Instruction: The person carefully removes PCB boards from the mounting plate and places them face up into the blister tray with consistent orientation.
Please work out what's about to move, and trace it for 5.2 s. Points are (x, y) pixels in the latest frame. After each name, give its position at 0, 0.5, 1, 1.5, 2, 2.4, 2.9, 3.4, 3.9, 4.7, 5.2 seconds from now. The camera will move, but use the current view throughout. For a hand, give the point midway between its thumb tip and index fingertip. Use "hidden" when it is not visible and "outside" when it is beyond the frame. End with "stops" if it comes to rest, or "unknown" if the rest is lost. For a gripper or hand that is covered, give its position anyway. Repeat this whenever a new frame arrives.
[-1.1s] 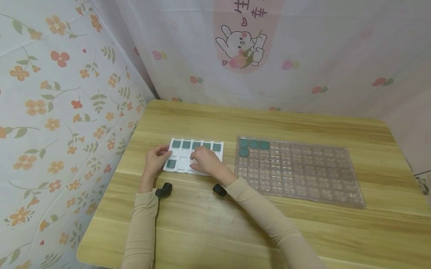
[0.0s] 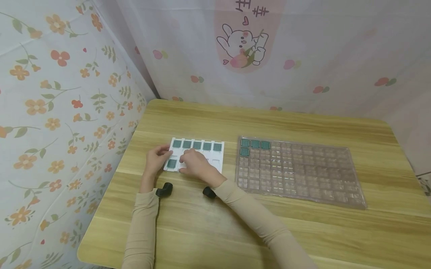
green square PCB board: (172, 163) (172, 163) (172, 163) (172, 163) (170, 163) (171, 163) (173, 162) (179, 161) (184, 159) (197, 153) (204, 153)
right hand: (182, 167) (179, 167) (177, 167) (176, 166) (176, 167) (176, 167) (178, 166) (184, 164) (191, 161) (203, 158) (209, 156)

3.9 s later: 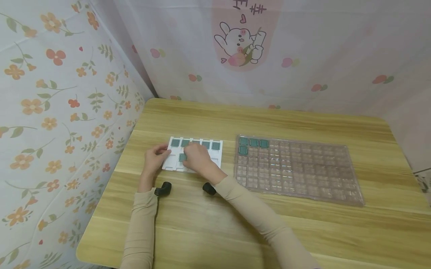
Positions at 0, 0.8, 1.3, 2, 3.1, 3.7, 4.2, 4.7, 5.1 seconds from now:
green square PCB board: (182, 158) (195, 152) (202, 152) (212, 149) (224, 148) (231, 148) (239, 147) (244, 148) (250, 148)
right hand: (189, 160) (201, 157) (207, 155) (216, 152) (227, 150) (235, 149) (242, 149) (249, 150) (255, 150)

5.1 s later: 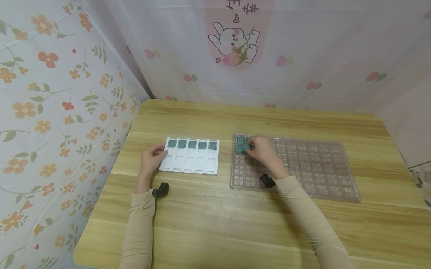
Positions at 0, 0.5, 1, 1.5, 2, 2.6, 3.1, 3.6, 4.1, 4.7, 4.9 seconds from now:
right hand: (251, 149) (254, 150) (254, 151) (254, 152) (254, 152) (251, 149) (241, 147) (230, 144) (224, 145) (218, 145) (217, 145)

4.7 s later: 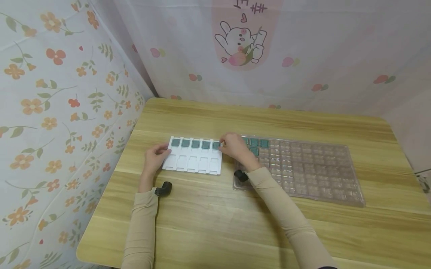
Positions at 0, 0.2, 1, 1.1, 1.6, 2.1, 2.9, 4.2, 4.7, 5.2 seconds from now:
green square PCB board: (215, 146) (215, 146) (215, 146) (215, 146) (215, 146) (215, 145) (218, 145) (235, 147) (244, 148) (254, 148)
right hand: (222, 145) (221, 145) (219, 146) (219, 146) (219, 146) (219, 146) (222, 146) (239, 148) (248, 150) (258, 150)

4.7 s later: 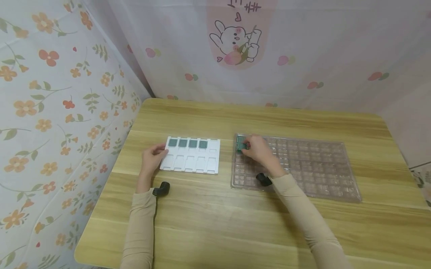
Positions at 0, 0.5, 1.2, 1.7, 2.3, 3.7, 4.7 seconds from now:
green square PCB board: (241, 146) (250, 147) (258, 149) (261, 150) (260, 150) hidden hidden
right hand: (245, 149) (254, 149) (263, 151) (265, 151) (265, 151) (257, 148) (241, 143)

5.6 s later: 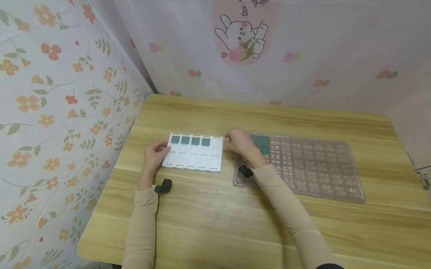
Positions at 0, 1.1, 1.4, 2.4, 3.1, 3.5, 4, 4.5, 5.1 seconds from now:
green square PCB board: (205, 141) (205, 141) (204, 141) (204, 141) (205, 140) (208, 140) (212, 141) (220, 141) (230, 143)
right hand: (227, 141) (211, 143) (208, 143) (210, 144) (209, 143) (212, 143) (215, 143) (224, 143) (234, 145)

